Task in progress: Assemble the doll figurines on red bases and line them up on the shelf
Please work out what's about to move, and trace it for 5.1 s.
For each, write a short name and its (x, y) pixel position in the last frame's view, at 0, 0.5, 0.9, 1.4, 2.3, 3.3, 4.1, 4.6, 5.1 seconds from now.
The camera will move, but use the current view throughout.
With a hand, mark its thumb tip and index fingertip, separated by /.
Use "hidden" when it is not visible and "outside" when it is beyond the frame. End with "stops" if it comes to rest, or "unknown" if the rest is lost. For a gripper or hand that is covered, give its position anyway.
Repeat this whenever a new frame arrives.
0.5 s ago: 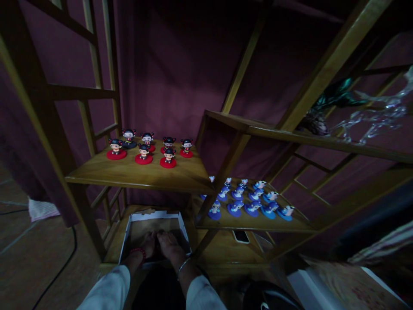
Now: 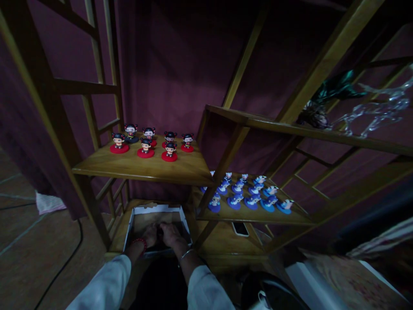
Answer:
black-haired doll figurine on red base: hidden (161, 229) (160, 221) (158, 225) (151, 245) (152, 238) stops
right hand: (162, 236)/(157, 232) (165, 233)/(160, 226) (162, 225)/(161, 216) (161, 225)/(160, 222) (154, 249)/(154, 237) (154, 239)/(154, 228) (154, 239)/(153, 227) (151, 237)/(150, 228) (149, 241)/(149, 227)

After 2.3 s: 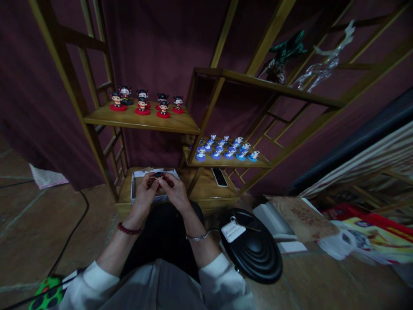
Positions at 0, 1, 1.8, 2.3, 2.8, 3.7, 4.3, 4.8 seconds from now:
black-haired doll figurine on red base: (157, 178) (157, 175) (158, 174) (156, 173) (157, 172) (156, 154) (174, 127) (178, 115)
left hand: (160, 180)/(158, 175) (161, 177)/(158, 172) (160, 174)/(157, 171) (158, 176)/(154, 174) (159, 180)/(154, 172) (157, 163)/(153, 153) (170, 139)/(172, 129) (169, 123)/(174, 116)
right hand: (160, 179)/(158, 175) (159, 175)/(157, 171) (158, 176)/(156, 170) (156, 174)/(154, 170) (155, 175)/(154, 167) (157, 161)/(154, 148) (172, 138)/(176, 129) (178, 124)/(181, 103)

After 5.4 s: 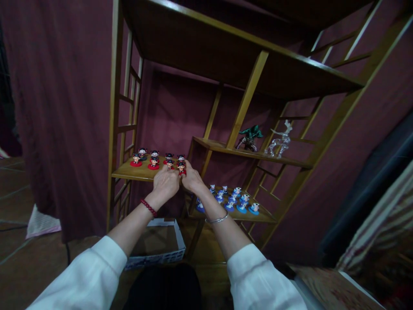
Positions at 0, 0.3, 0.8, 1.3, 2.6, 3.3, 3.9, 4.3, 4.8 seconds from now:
left hand: (179, 175)/(178, 180) (181, 175)/(179, 179) (180, 175)/(178, 179) (179, 175)/(177, 177) (176, 175)/(174, 177) (176, 176)/(173, 176) (176, 176)/(174, 176) (176, 176)/(173, 176) (172, 175)/(170, 178)
right hand: (182, 176)/(185, 160) (182, 175)/(186, 160) (181, 174)/(184, 160) (181, 172)/(185, 162) (181, 170)/(187, 158) (179, 170)/(186, 157) (180, 170)/(187, 157) (181, 169)/(187, 154) (177, 156)/(173, 150)

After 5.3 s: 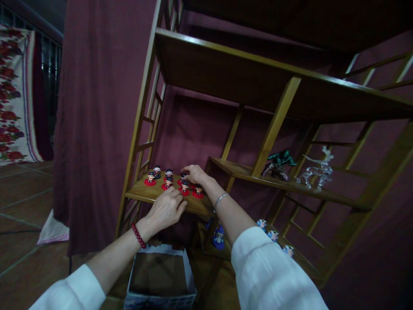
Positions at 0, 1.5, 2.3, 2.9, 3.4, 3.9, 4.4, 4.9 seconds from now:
right hand: (185, 178)/(180, 171) (174, 173)/(171, 166) (171, 174)/(166, 170) (189, 171)/(184, 163) (199, 184)/(193, 178) (187, 178)/(182, 170) (184, 179)/(180, 173) (186, 179)/(181, 173)

